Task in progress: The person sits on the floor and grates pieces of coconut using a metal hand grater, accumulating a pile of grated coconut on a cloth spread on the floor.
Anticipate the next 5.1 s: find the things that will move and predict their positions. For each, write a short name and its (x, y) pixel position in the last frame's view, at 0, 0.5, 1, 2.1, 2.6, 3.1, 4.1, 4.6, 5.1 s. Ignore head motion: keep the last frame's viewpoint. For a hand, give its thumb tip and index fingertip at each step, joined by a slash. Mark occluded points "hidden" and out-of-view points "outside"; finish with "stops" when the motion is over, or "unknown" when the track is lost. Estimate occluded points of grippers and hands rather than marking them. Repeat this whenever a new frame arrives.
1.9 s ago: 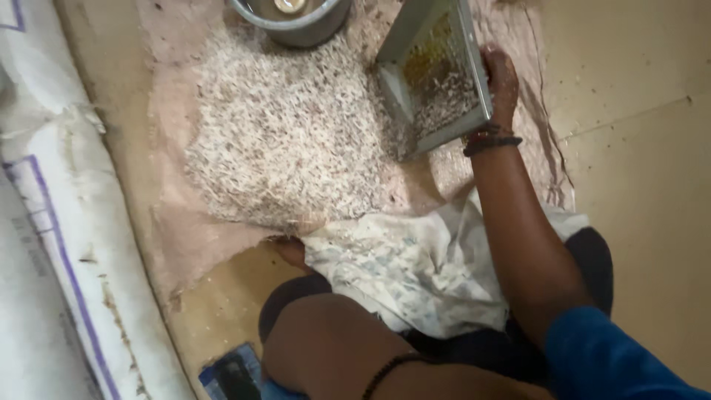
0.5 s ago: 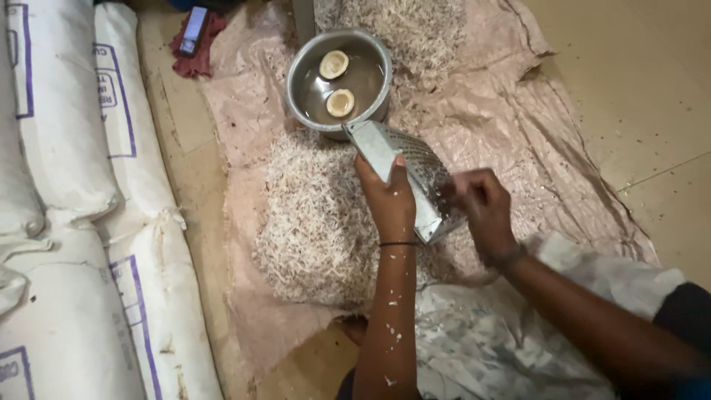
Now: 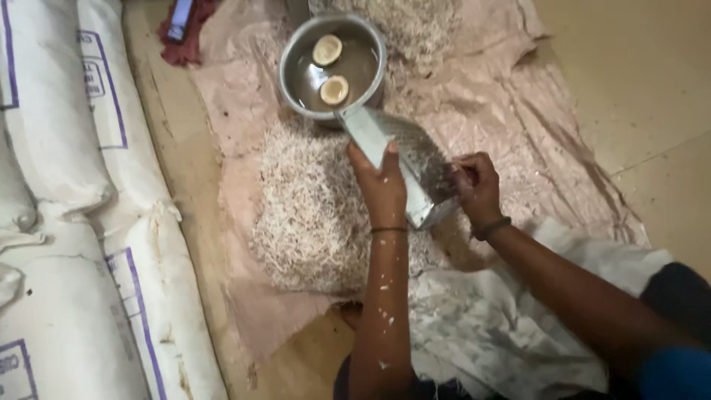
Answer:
metal hand grater: (404, 164) (408, 172) (401, 158) (398, 151) (405, 164) (403, 165) (411, 163) (399, 159) (403, 171)
coconut piece: (457, 174) (461, 182) (447, 175) (441, 168) (455, 173) (457, 177) (465, 168) (449, 171) (440, 193)
right hand: (454, 175)/(458, 173) (459, 173)/(460, 176) (455, 175)/(458, 180) (452, 164)/(457, 172) (453, 160)/(459, 166) (461, 166)/(464, 168) (488, 149)/(474, 153) (450, 165)/(457, 168) (454, 189)/(462, 195)

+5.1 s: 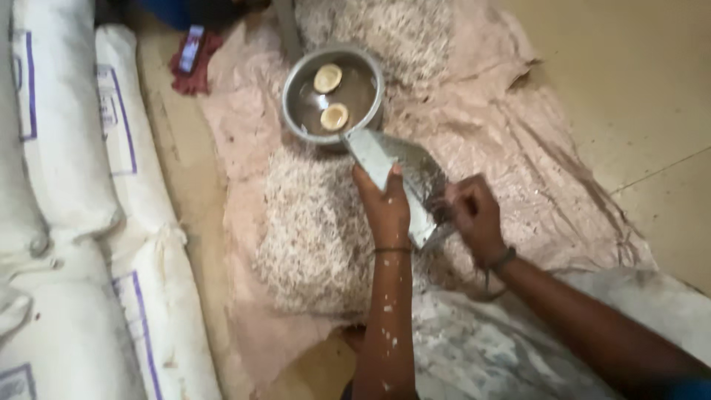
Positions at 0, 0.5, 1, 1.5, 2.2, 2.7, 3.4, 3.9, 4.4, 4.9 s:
coconut piece: (440, 203) (466, 193) (460, 192) (446, 192) (452, 193) (450, 199) (457, 192) (441, 188) (445, 189) (470, 188)
right hand: (454, 199)/(462, 205) (460, 180)/(466, 189) (453, 180)/(459, 188) (450, 192)/(460, 203) (449, 181)/(458, 193) (453, 192)/(462, 206) (451, 179)/(463, 190) (439, 180)/(450, 193) (444, 182)/(457, 196) (482, 161)/(478, 166)

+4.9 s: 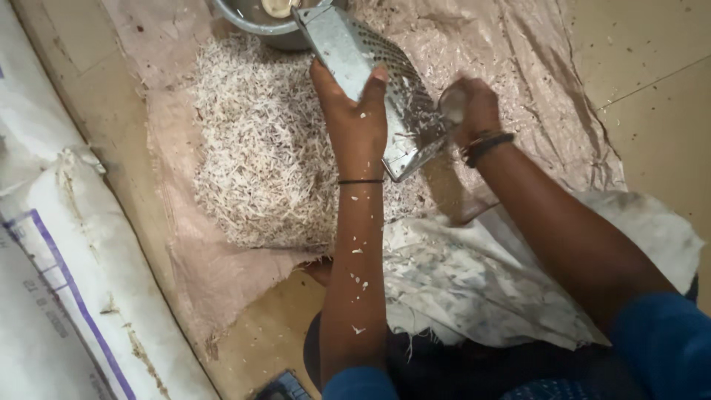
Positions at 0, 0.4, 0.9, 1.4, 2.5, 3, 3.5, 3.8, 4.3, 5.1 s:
coconut piece: (451, 106) (467, 100) (427, 99) (428, 106) (436, 120) (430, 137) (444, 116) (438, 119) (438, 120) (437, 111)
left hand: (383, 67)/(329, 44) (383, 61)/(327, 38) (377, 65)/(326, 40) (382, 63)/(338, 39) (386, 71)/(323, 55) (385, 72)/(318, 57) (389, 64)/(325, 47) (392, 67)/(335, 43) (386, 61)/(320, 44) (381, 63)/(331, 40)
right hand: (469, 71)/(462, 78) (477, 76)/(479, 74) (441, 101)/(454, 83) (436, 100)/(441, 106) (435, 107)/(442, 116) (437, 123)/(447, 135) (438, 104)/(446, 116) (437, 112)/(445, 124) (436, 119)/(447, 128) (435, 119)/(439, 102)

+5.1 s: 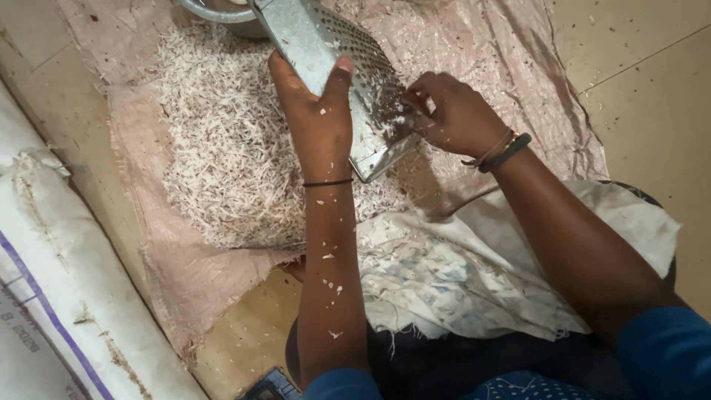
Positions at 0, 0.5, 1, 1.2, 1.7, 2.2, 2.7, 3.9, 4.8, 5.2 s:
coconut piece: (413, 104) (408, 95) (406, 105) (405, 110) (431, 79) (407, 100) (415, 106) (412, 104) (409, 98) (406, 102)
left hand: (346, 58)/(293, 34) (344, 57)/(283, 32) (348, 54)/(290, 27) (348, 55)/(299, 28) (348, 52)/(276, 35) (347, 53)/(279, 34) (349, 50)/(290, 26) stops
right hand: (411, 112)/(415, 94) (417, 91)/(410, 76) (419, 112)/(407, 94) (420, 114)/(409, 97) (435, 74)/(433, 68) (407, 85)/(416, 90) (411, 91)/(423, 103) (413, 86)/(417, 99) (404, 87)/(418, 100) (407, 99)/(416, 110)

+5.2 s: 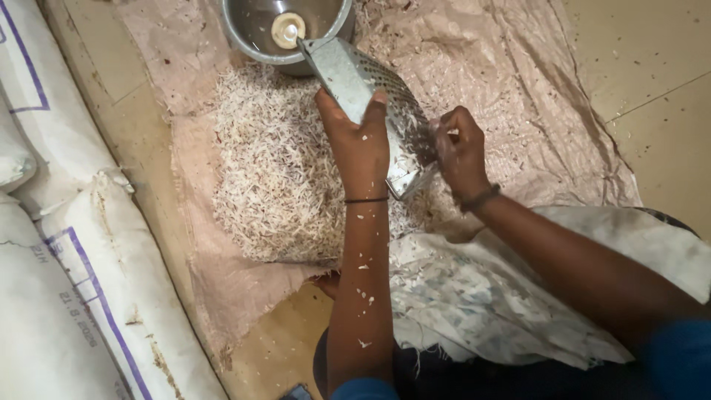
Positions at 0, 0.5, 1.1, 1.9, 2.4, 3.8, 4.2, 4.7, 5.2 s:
metal hand grater: (373, 111) (370, 109) (368, 114) (369, 112) (381, 107) (382, 122) (375, 107) (388, 109) (376, 112)
coconut piece: (438, 132) (426, 141) (426, 144) (438, 137) (455, 120) (448, 154) (433, 142) (451, 140) (434, 154)
left hand: (380, 91)/(340, 71) (381, 96)/(339, 77) (377, 98)/(340, 81) (379, 92)/(340, 75) (388, 89)/(341, 69) (388, 98)/(342, 80) (387, 96)/(341, 82) (395, 90)/(351, 69) (386, 94)/(353, 80)
right hand: (438, 130)/(447, 140) (430, 130)/(441, 141) (431, 141)/(442, 151) (432, 135)/(437, 134) (450, 123)/(457, 102) (450, 148)/(439, 137) (455, 152)/(439, 143) (456, 145)/(442, 137) (455, 152)/(438, 140)

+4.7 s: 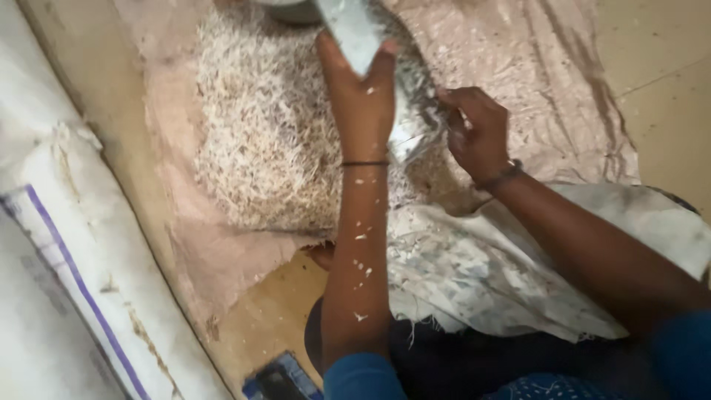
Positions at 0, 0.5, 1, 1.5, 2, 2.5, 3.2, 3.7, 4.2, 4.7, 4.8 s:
metal hand grater: (382, 69) (368, 73) (375, 71) (366, 70) stops
coconut piece: (447, 107) (429, 122) (440, 113) (434, 108) (422, 115) (433, 110) (432, 93) (426, 120) (423, 111) (430, 113) (425, 118)
left hand: (391, 47)/(342, 22) (380, 52)/(343, 36) (383, 43)/(341, 25) (376, 47)/(338, 32) (373, 50)/(332, 30) (376, 51)/(334, 29) (372, 52)/(337, 32) (371, 50)/(332, 29) stops
right hand: (451, 112)/(437, 103) (450, 120)/(434, 106) (444, 113)/(433, 101) (442, 109)/(426, 94) (436, 114)/(425, 108) (439, 112)/(424, 98) (445, 89)/(439, 89) (437, 106)/(435, 112) stops

